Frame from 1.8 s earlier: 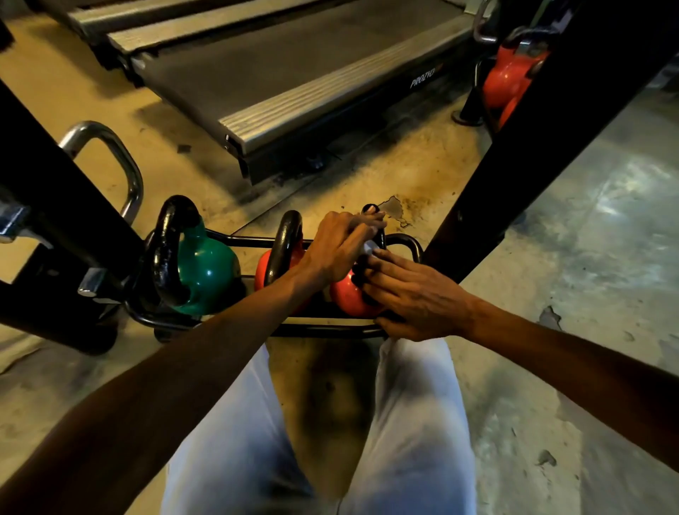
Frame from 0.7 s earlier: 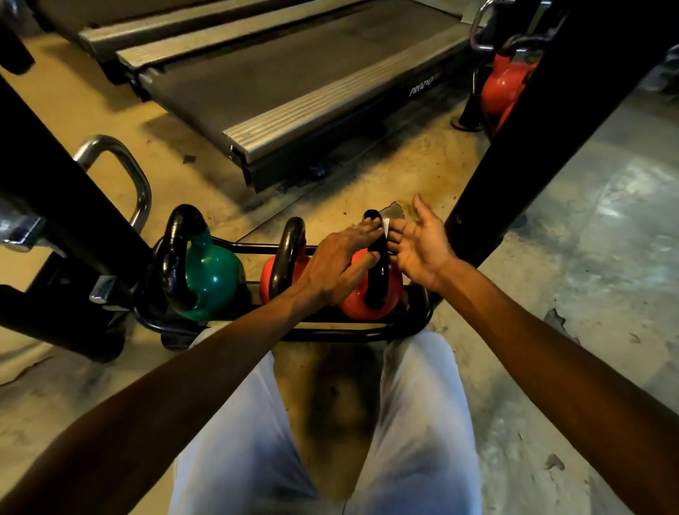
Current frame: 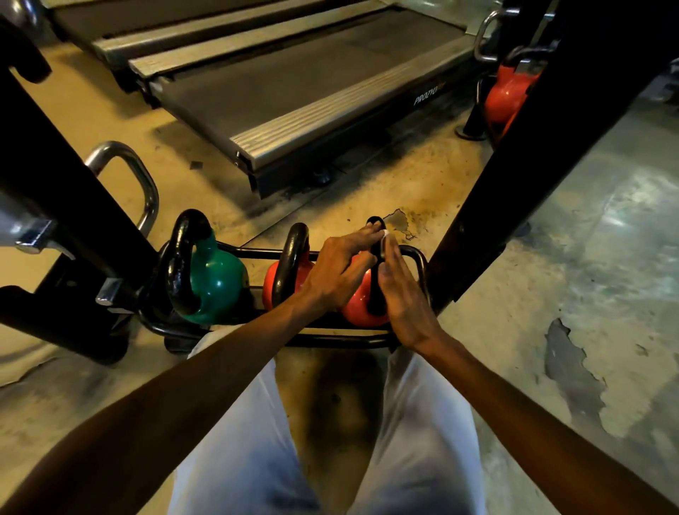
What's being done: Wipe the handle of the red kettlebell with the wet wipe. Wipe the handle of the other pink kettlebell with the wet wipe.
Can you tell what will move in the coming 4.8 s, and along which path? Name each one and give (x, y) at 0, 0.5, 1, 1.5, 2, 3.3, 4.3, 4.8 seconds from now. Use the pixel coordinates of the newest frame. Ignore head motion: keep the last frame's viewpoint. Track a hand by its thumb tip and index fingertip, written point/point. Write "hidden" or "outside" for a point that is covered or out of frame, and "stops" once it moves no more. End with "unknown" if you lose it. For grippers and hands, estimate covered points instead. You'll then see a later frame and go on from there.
white wet wipe: (384, 240) (367, 238) (383, 218) (391, 235) (392, 265) (383, 261) (586, 340) hidden
left hand: (371, 257)/(386, 229) (347, 268)/(358, 238) (375, 253)/(374, 227) (382, 252)/(380, 229) (368, 258)/(377, 229) (358, 270)/(369, 240) (601, 283)/(573, 280) unknown
right hand: (377, 265)/(385, 235) (370, 228)/(359, 230) (390, 195)/(370, 226) (400, 214)/(376, 237) (383, 273)/(385, 255) (378, 310)/(374, 270) (618, 320)/(584, 324) unknown

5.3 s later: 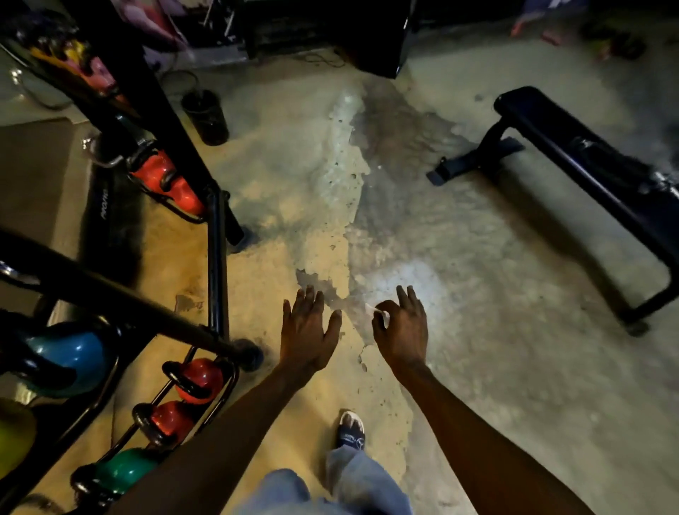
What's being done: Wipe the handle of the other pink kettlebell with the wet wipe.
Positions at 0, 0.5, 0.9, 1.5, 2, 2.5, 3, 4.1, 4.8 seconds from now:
white wet wipe: (383, 315) (355, 191) (316, 99) (276, 35) (223, 5) outside (142, 21) (87, 11) (76, 59)
left hand: (337, 310)/(319, 291) (323, 181)/(307, 175) (292, 86)/(279, 88) (260, 21)/(244, 28) outside/(200, 11) outside/(151, 10) (151, 10)/(143, 24) (95, 12)/(92, 17) (97, 31)/(83, 38)
right hand: (379, 317)/(378, 309) (359, 196)/(356, 196) (316, 98)/(316, 102) (281, 35)/(280, 37) (228, 5)/(226, 7) outside/(169, 1) (138, 16)/(137, 20) (87, 8)/(88, 11) (74, 59)/(81, 59)

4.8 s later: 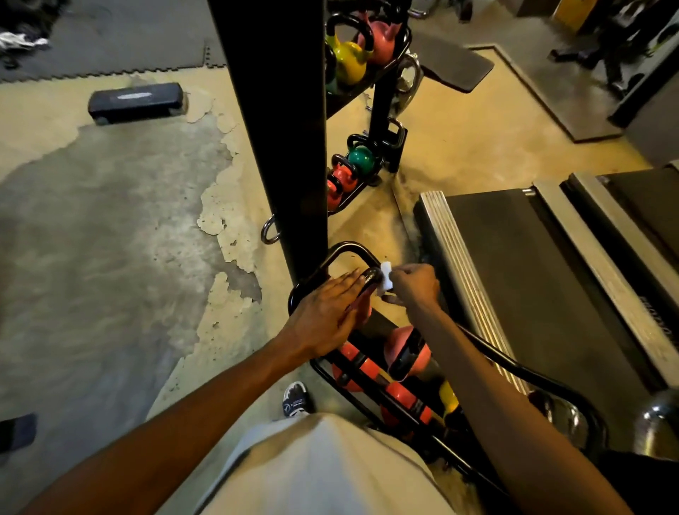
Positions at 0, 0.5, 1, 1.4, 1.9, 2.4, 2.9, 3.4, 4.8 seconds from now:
white wet wipe: (386, 276) (362, 269) hidden hidden hidden hidden hidden (367, 270) (357, 300)
left hand: (357, 307)/(364, 272) (355, 317)/(361, 271) (357, 318)/(363, 275) (346, 339)/(354, 295) (345, 341)/(351, 296) (344, 350)/(345, 306) (344, 354)/(347, 310) (342, 350)/(342, 302) (335, 347)/(340, 302)
right hand: (386, 271)/(385, 286) (374, 244)/(362, 272) (361, 233)/(359, 275) (350, 251)/(356, 283) (354, 282)/(353, 278) (329, 305)/(336, 294) (336, 295)/(341, 287) (346, 290)/(365, 266) (397, 271)/(356, 294)

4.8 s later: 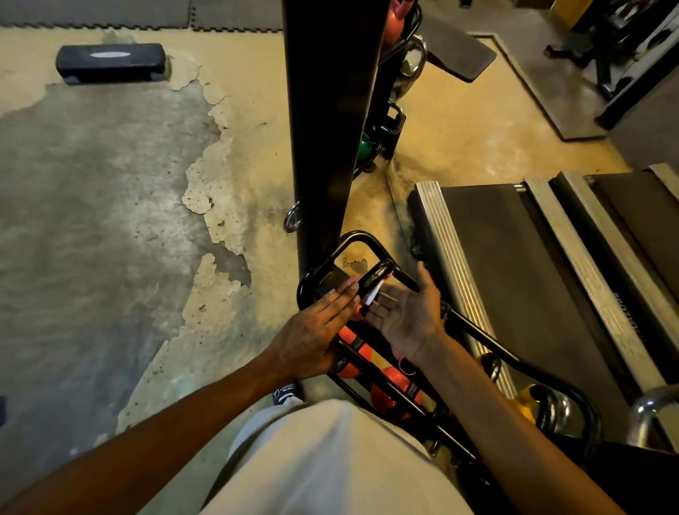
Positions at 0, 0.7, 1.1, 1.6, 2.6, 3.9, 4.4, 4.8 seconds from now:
left hand: (350, 340)/(355, 294) (371, 312)/(385, 270) (362, 315)/(388, 271) (356, 311)/(386, 269) (353, 280)/(383, 270) (365, 293)/(385, 269) (371, 287)/(388, 268) (371, 283)/(390, 255)
right hand: (416, 265)/(370, 286) (421, 276)/(374, 284) (427, 275)/(382, 278) (427, 294)/(380, 285) (320, 330)/(354, 295) (321, 333)/(344, 294) (358, 288)/(366, 274) (409, 280)/(374, 276)

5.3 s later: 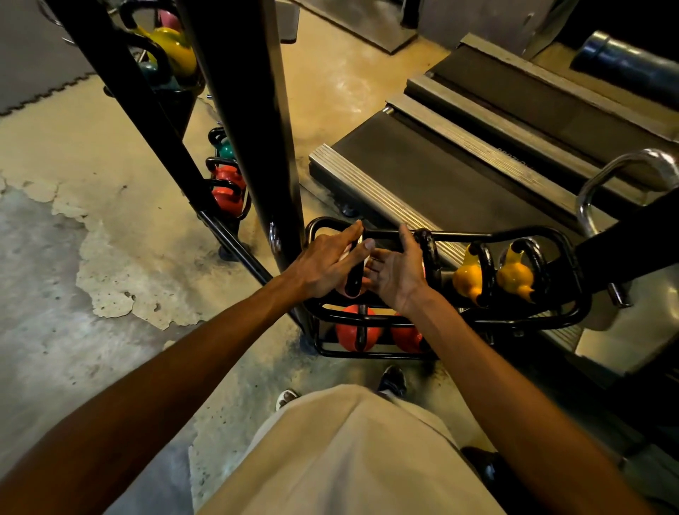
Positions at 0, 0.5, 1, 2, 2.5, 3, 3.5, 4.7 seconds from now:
white wet wipe: (366, 260) (366, 266) hidden hidden (366, 234) (366, 257) (380, 259) (439, 243)
left hand: (372, 240)/(362, 222) (368, 225)/(356, 221) (367, 223)/(369, 230) (359, 242)/(349, 215) (369, 269)/(357, 239) (365, 262)/(359, 241) (375, 268)/(363, 245) (454, 278)/(435, 234)
right hand: (400, 223)/(362, 248) (372, 260)/(359, 253) (349, 298)/(350, 257) (352, 253)/(352, 231) (379, 211)/(356, 230) (372, 254)/(360, 258) (381, 268)/(383, 256) (447, 217)/(424, 237)

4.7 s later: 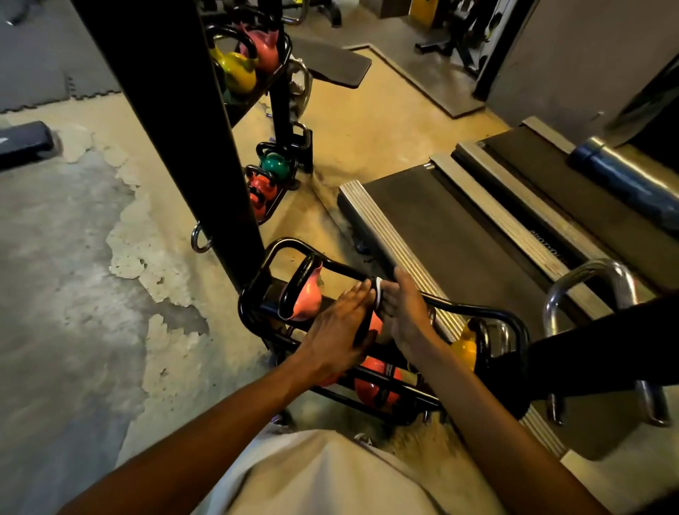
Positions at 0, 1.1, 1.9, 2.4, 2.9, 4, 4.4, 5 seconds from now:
white wet wipe: (378, 292) (368, 266) (372, 269) (374, 271) (370, 272) (382, 297) hidden hidden
left hand: (377, 330)/(373, 282) (373, 362)/(377, 318) unknown
right hand: (388, 269)/(367, 282) (355, 263)/(348, 296) unknown

